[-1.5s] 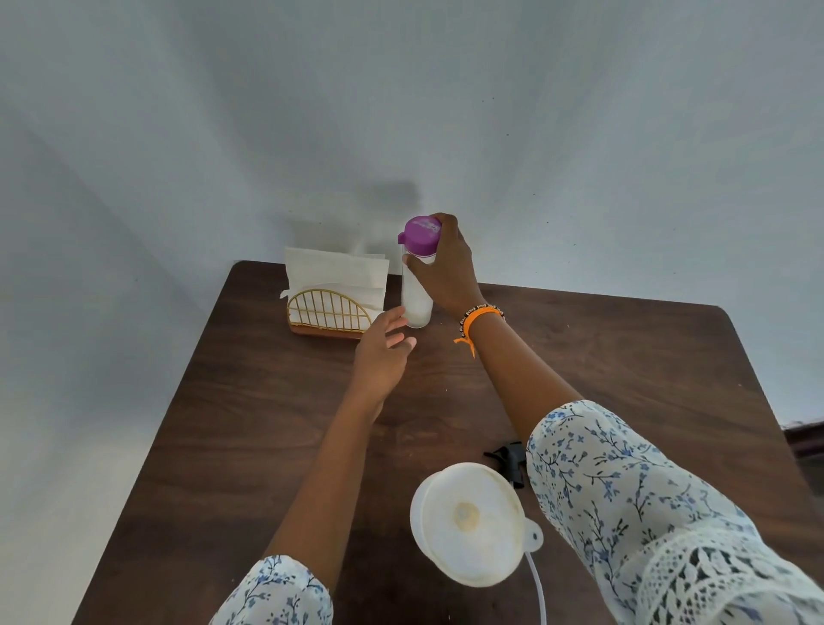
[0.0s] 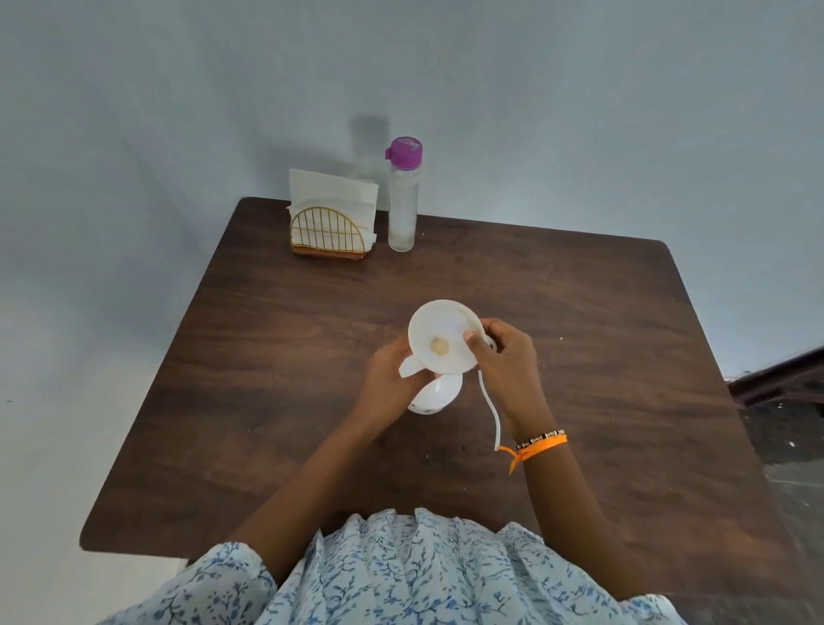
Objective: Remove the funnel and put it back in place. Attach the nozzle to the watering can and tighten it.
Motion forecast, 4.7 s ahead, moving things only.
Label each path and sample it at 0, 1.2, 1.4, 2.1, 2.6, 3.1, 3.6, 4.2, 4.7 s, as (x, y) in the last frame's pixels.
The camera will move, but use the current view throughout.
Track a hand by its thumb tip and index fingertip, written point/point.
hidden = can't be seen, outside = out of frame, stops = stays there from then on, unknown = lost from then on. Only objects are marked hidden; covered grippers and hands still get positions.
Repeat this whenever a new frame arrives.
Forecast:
white plastic funnel: (445, 338) (476, 331) (475, 325) (470, 275) (445, 236) (444, 236) (455, 237) stops
black spray nozzle with tube: (482, 355) (482, 355) (482, 355) (482, 355) (482, 355) (482, 355) (482, 355) (477, 346) (488, 321)
left hand: (446, 362)/(434, 332) (441, 359)/(433, 337) (441, 359)/(433, 337) (414, 319)/(415, 307) (426, 266)/(426, 256) (422, 268)/(423, 260) (411, 304)/(419, 294) (401, 369)/(430, 340) (422, 379)/(436, 342)
right hand: (469, 328)/(460, 325) (492, 327)/(483, 320) (488, 327)/(481, 319) (488, 282)/(486, 272) (467, 239)/(460, 230) (463, 237)/(458, 229) (478, 294)/(474, 289) (461, 351)/(493, 342) (478, 318)/(497, 321)

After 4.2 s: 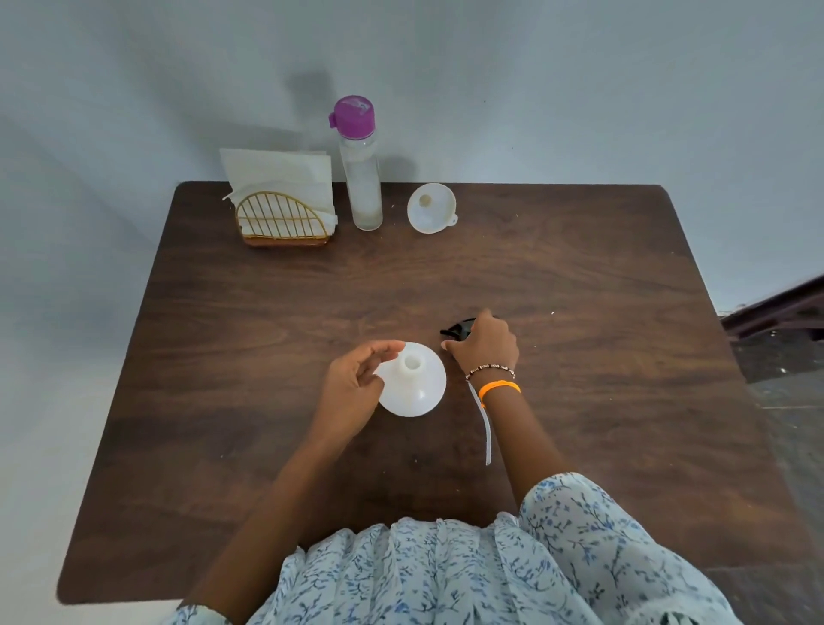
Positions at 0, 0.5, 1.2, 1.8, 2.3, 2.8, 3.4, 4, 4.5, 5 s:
black spray nozzle with tube: (462, 331) (471, 307) (517, 203) (505, 198) (499, 183) (427, 295) (419, 311) (419, 321) (415, 322) (410, 326)
left hand: (376, 381)/(404, 348) (400, 392)/(410, 351) (419, 377)/(412, 348) (418, 377)/(413, 349) (419, 377)/(412, 350) (416, 375)/(410, 348) (414, 375)/(406, 349) (413, 378)/(410, 353) stops
right hand: (444, 343)/(478, 329) (458, 312)/(480, 312) (515, 242)/(553, 234) (504, 239)/(546, 228) (498, 231)/(536, 217) (422, 337)/(451, 313) (423, 355)/(432, 324) (412, 365)/(406, 349) (413, 371)/(406, 345) (415, 373)/(403, 344)

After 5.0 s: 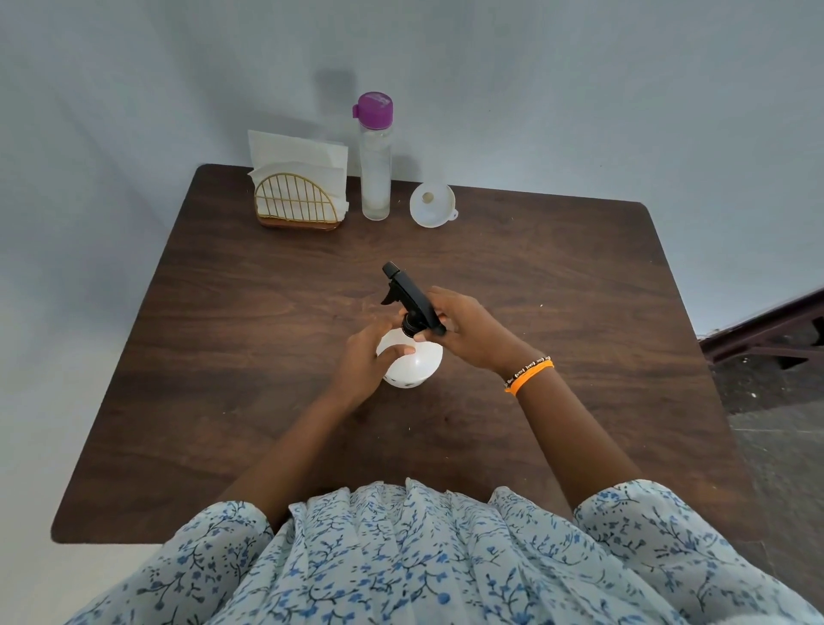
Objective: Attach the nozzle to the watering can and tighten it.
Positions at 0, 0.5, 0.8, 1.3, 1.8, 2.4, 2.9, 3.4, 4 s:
right hand: (416, 335)/(407, 309) (388, 321)/(425, 325) (401, 328)/(411, 318) (411, 332)/(409, 311) (393, 329)/(419, 314) (382, 334)/(413, 322) (406, 333)/(407, 315) (385, 328)/(406, 309) (390, 325)/(418, 322)

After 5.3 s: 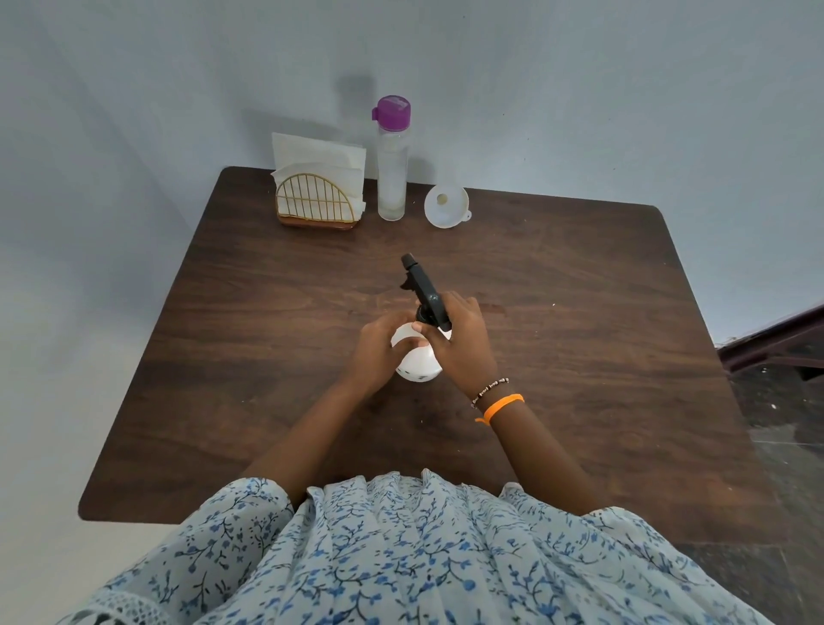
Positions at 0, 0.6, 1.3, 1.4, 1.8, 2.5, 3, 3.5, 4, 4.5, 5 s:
black spray nozzle with tube: (426, 292) (439, 294) (443, 295) (443, 290) (433, 283) (430, 291) (434, 294) stops
right hand: (416, 324)/(422, 314) (394, 317)/(429, 308) (416, 320)/(417, 315) (420, 312)/(417, 309) (429, 315)/(436, 314) (421, 323)/(425, 310) (408, 320)/(427, 303) (423, 327)/(430, 310) (412, 325)/(418, 304) stops

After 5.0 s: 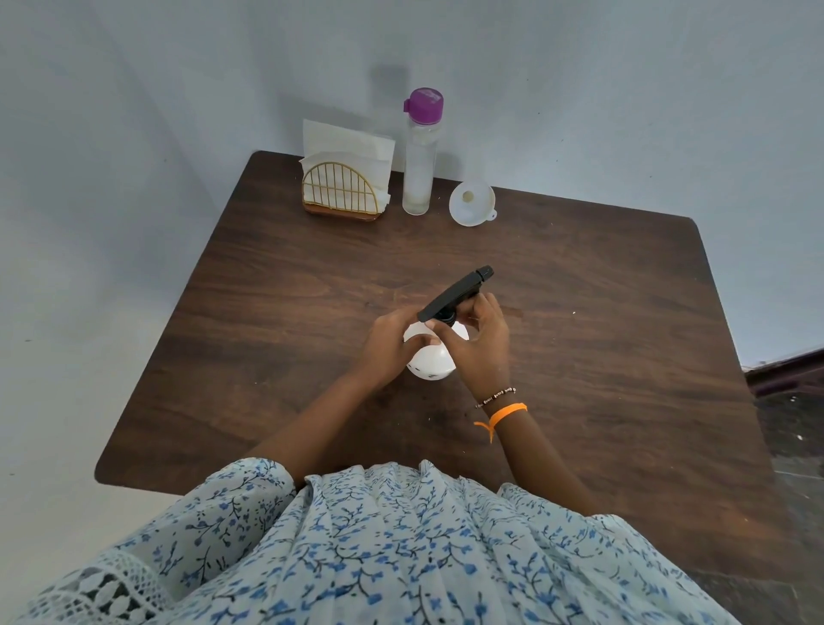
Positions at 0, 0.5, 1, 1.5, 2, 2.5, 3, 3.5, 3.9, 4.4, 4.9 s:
white spray bottle body: (431, 356) (439, 355) (439, 356) (441, 359) (444, 358) (441, 360) (447, 373) (408, 381) (438, 386) (486, 384) (489, 391)
black spray nozzle with tube: (453, 296) (458, 296) (461, 297) (457, 301) (461, 299) (461, 295) (461, 272) (371, 288) (442, 286) (493, 288) (493, 291)
left hand: (429, 333)/(433, 307) (442, 347)/(444, 301) (447, 339)/(447, 310) (453, 351)/(447, 317) (443, 346)/(446, 313) (449, 386)/(432, 316) (453, 387)/(428, 331) (349, 341)/(361, 338) (388, 344)/(398, 340) (430, 338)/(440, 335) (432, 334)/(444, 332)
right hand: (429, 322)/(448, 315) (442, 331)/(435, 309) (441, 323)/(448, 311) (447, 328)/(445, 309) (447, 330)/(450, 317) (439, 328)/(439, 305) (434, 278)/(437, 286) (356, 294)/(362, 315) (424, 294)/(422, 311) (476, 289)/(475, 311) (463, 307)/(472, 314)

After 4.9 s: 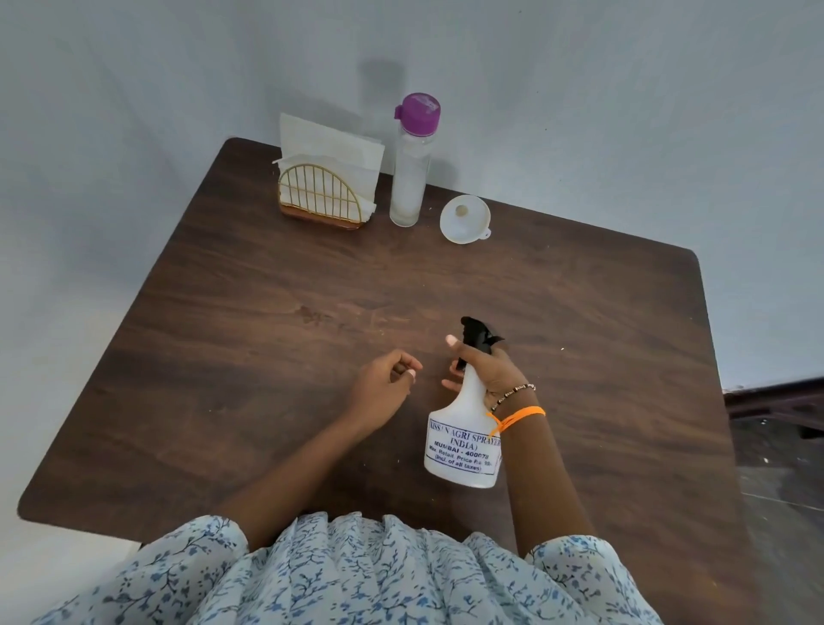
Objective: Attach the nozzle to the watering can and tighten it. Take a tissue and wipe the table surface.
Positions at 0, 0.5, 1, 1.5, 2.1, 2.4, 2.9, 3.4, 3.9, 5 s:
white spray bottle body: (465, 437) (477, 443) (465, 440) (496, 401) (550, 244) (543, 215) stops
black spray nozzle with tube: (478, 336) (471, 335) (481, 344) (531, 304) (602, 174) (588, 148) (578, 153) (570, 152) stops
left hand: (409, 370)/(421, 369) (405, 372)/(416, 372) (408, 375)/(419, 375) (415, 372)/(428, 371) (451, 309)/(464, 309) (453, 291)/(465, 290) (450, 280)/(464, 278) (407, 275)/(421, 270) (325, 259)/(336, 250) (321, 260)/(331, 252)
right hand: (444, 343)/(453, 351) (436, 361)/(444, 351) (447, 351)/(459, 364) (498, 308)/(508, 322) (565, 188)/(582, 159) (551, 167)/(560, 147) (545, 187)/(563, 175) (457, 253)/(461, 239) (359, 185)/(354, 170) (364, 161)/(362, 159)

